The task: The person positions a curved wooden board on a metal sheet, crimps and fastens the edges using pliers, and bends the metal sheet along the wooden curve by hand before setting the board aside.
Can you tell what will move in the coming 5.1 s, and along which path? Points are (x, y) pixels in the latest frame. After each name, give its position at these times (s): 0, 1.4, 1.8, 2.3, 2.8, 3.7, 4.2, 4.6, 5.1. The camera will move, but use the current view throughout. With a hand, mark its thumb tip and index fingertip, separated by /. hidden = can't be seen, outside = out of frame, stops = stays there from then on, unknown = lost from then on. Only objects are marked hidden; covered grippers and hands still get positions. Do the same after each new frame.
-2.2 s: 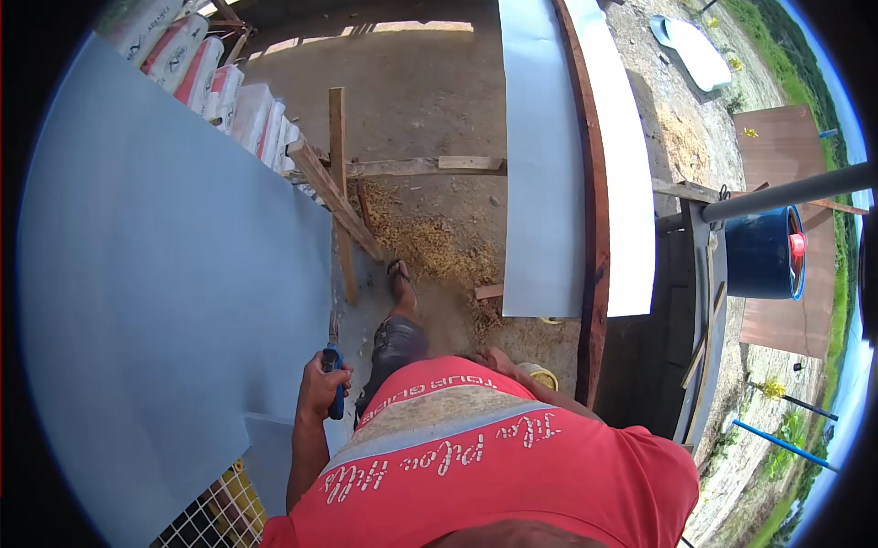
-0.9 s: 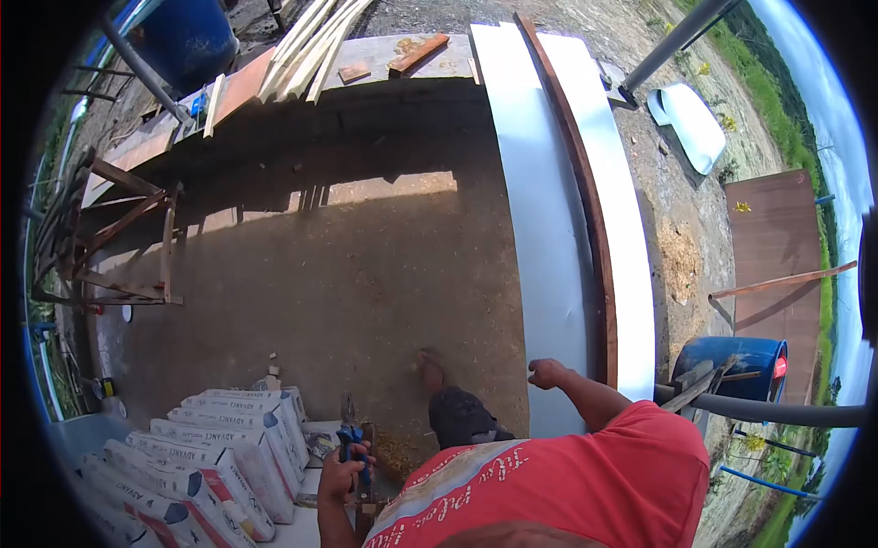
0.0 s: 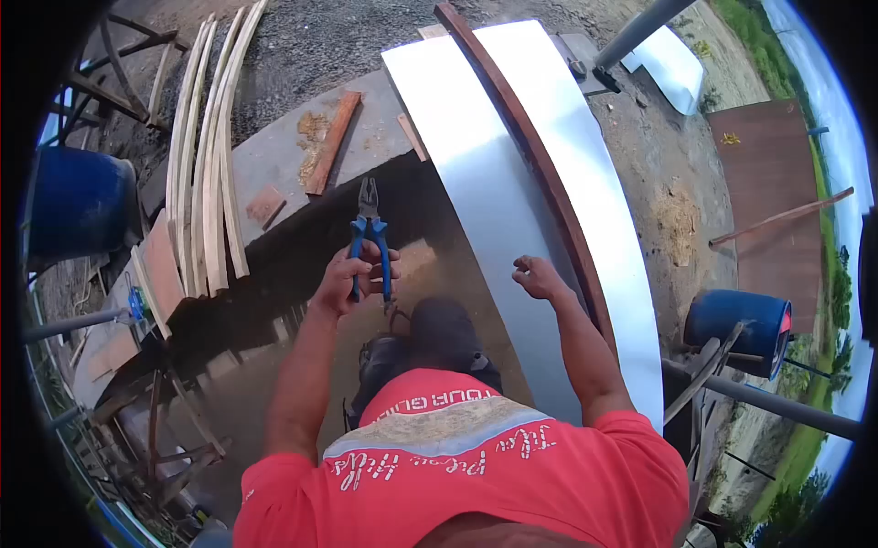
blue-handled pliers: (369, 226) (451, 46) (451, 43) (452, 40) (451, 39) (412, 40) (421, 43) (411, 50) (420, 49)
long reddish-brown wooden board: (543, 164) (496, 92) (503, 92) (502, 93) (524, 111) (516, 112) stops
left hand: (364, 271)/(377, 252) (451, 57)/(459, 53) (450, 55)/(457, 50) (451, 48)/(463, 49) (445, 44)/(456, 48) (405, 40)/(411, 46) (416, 44)/(420, 52) (406, 49)/(409, 64) (415, 50)/(419, 59)
right hand: (512, 271)/(513, 258) (487, 88)/(502, 75) (493, 87)/(509, 79) (490, 90)/(510, 77) (489, 89)/(509, 78) (494, 85)/(501, 77) stops

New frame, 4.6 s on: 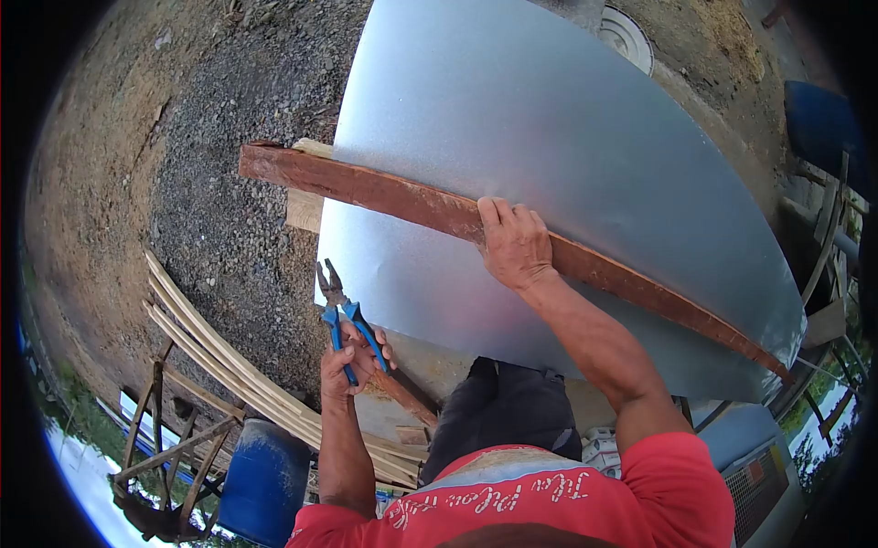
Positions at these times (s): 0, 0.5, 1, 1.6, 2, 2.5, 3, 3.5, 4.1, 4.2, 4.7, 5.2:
blue-handled pliers: (340, 310) (349, 311) (356, 316) (368, 350) (344, 291) (329, 227) (349, 276) (334, 256) (331, 222) (330, 221) (323, 251) (319, 258)
long reddish-brown wooden board: (565, 256) (564, 255) (565, 255) (519, 223) stops
small metal nail: hidden hidden hidden (359, 301) (370, 240) (367, 228) (318, 195) (331, 199) stops
left hand: (346, 349)/(364, 318) (360, 354)/(367, 317) (366, 360)/(371, 318) (361, 400)/(396, 359) (365, 331)/(375, 313) (357, 254)/(358, 253) (357, 316)/(353, 311) (346, 300)/(338, 294) (343, 261)/(329, 253) (342, 259)/(327, 250) (340, 272)/(321, 261) (336, 288)/(314, 275)
right hand: (492, 228)/(486, 206) (491, 231)/(486, 205) (490, 233)/(486, 202) (372, 313)/(348, 287) (386, 244)/(373, 236) (373, 234)/(368, 227) (319, 198)/(319, 191) (333, 203)/(333, 195) stops

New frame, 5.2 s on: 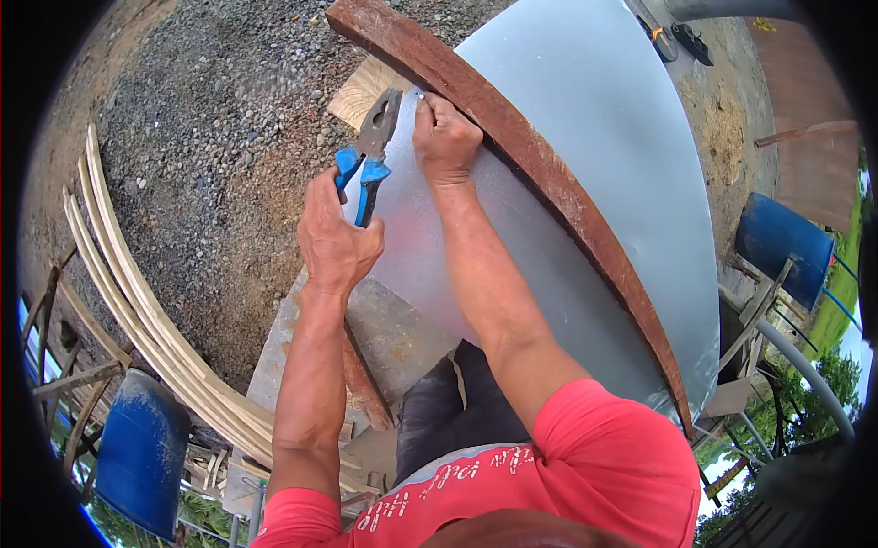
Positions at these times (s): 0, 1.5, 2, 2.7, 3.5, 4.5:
blue-handled pliers: (364, 160) (371, 219) (363, 198) (408, 85) (410, 68) (366, 116)
long reddish-brown wooden board: (582, 216) (582, 216) (582, 216) (582, 216) (582, 216) (614, 204)
small metal nail: (423, 96) (404, 74) (430, 84) hidden hidden (433, 89)
left hand: (368, 206)/(343, 180) (392, 264)/(361, 237) (376, 250)/(349, 219) (402, 146)/(376, 110) (413, 140)/(382, 95) (383, 186)/(347, 153)
right hand: (420, 105)/(427, 95) (422, 77)/(425, 71) (434, 88)/(436, 85) (434, 90)/(431, 90) (433, 90)/(434, 86) (558, 174)/(584, 152)

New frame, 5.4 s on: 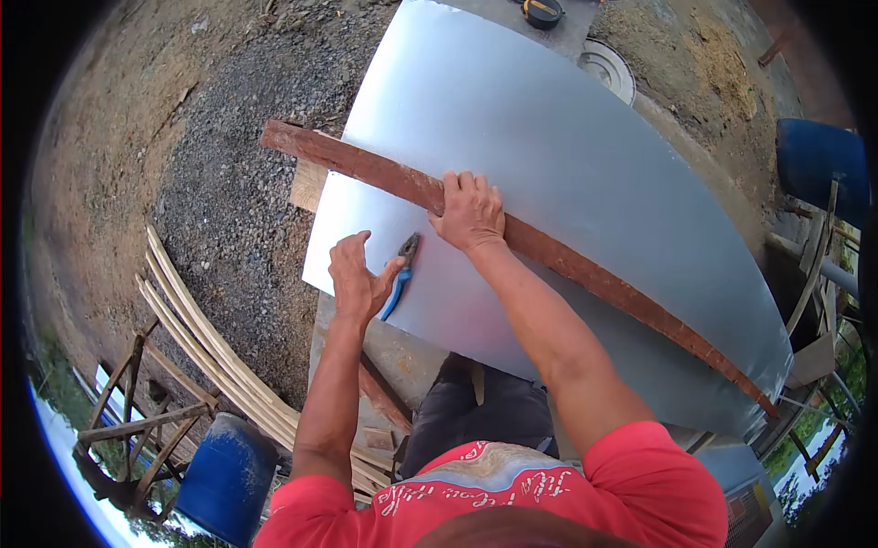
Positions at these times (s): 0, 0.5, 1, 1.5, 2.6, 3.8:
long reddish-brown wooden board: (538, 247) (638, 312) (640, 309) (638, 308) (612, 297) (609, 300)
large galvanized metal sheet: (546, 216) (637, 280) (617, 262) (630, 269) (608, 258) (620, 269)
left hand: (404, 259)/(370, 231) (644, 149)/(659, 99) (636, 132)/(627, 109) (673, 169)/(660, 142) (680, 167)/(669, 152) (696, 188)/(690, 153)
right hand: (435, 215)/(450, 184) (599, 287)/(625, 274) (602, 290)/(617, 281) stops

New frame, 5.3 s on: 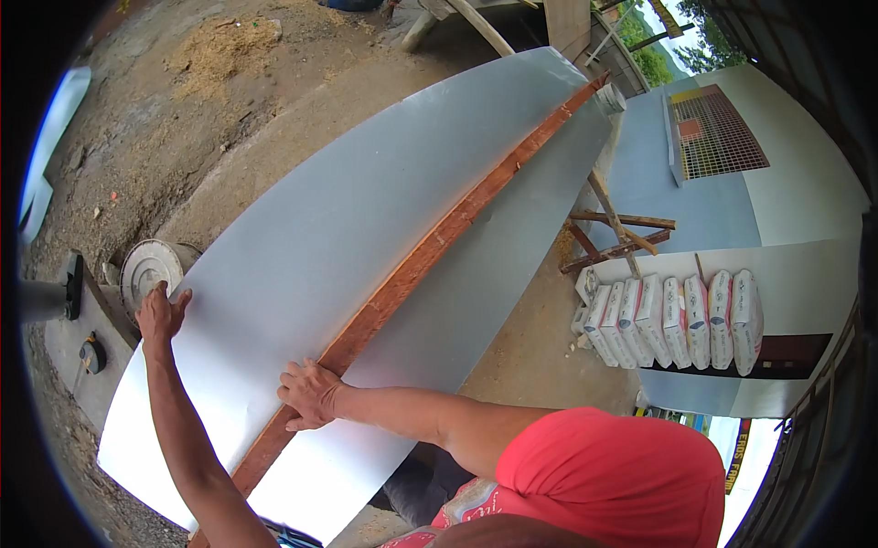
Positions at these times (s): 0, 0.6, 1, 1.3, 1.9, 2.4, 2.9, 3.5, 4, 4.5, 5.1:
long reddish-brown wooden board: (370, 318) (362, 324) (259, 412) stops
large galvanized metal sheet: (346, 292) (237, 405) stops
left hand: (190, 292)/(164, 286) (372, 497)/(365, 494) (430, 531)/(435, 526) (458, 537)/(458, 536) outside/(444, 547) (340, 537)/(336, 527) (296, 543)/(280, 547) (304, 533)/(289, 540) stops
right hand: (293, 425)/(295, 395) (292, 425)/(288, 392) (461, 448)/(445, 433) (491, 455)/(502, 451) (524, 519)/(546, 513) (516, 532)/(541, 520) (515, 504)/(537, 495) (495, 488)/(512, 477) (497, 481)/(517, 470) (498, 478)/(517, 470) (492, 484)/(515, 476)

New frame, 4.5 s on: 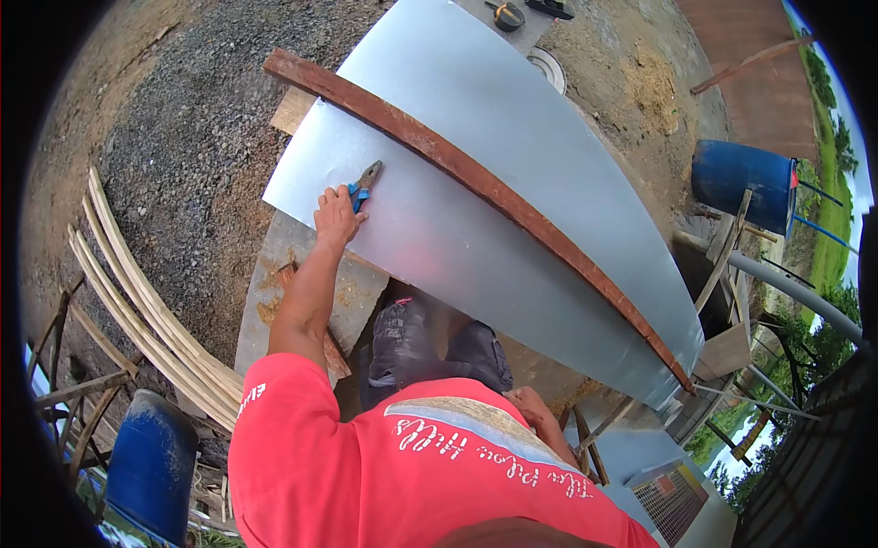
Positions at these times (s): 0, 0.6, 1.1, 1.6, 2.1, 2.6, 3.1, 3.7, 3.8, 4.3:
blue-handled pliers: (358, 193) (359, 192) (376, 193) stops
long reddish-brown wooden board: (483, 181) (483, 181) (483, 181) (506, 205) (525, 220) (475, 198) (469, 188) (529, 231) (520, 232) (650, 306)
large galvanized metal sheet: (491, 162) (491, 162) (491, 162) (491, 162) (491, 162) (479, 178) (477, 166) (550, 211) (551, 218) (605, 267)
left hand: (369, 218)/(343, 201) (370, 218)/(343, 201) (393, 175)/(367, 159) (451, 113)/(429, 107) (445, 113)/(424, 114) (436, 115)/(421, 118) (442, 108)/(433, 113) (425, 114)/(408, 103) (411, 111)/(398, 102) (644, 217)/(653, 197)
right hand: (503, 393)/(506, 407) (500, 390)/(508, 406) (493, 391)/(503, 404) (498, 420)/(497, 435) (630, 324)/(630, 327) (594, 168)/(616, 149) (622, 178)/(634, 176) (629, 202)/(641, 203) (629, 200)/(635, 201) (628, 200)/(635, 195)

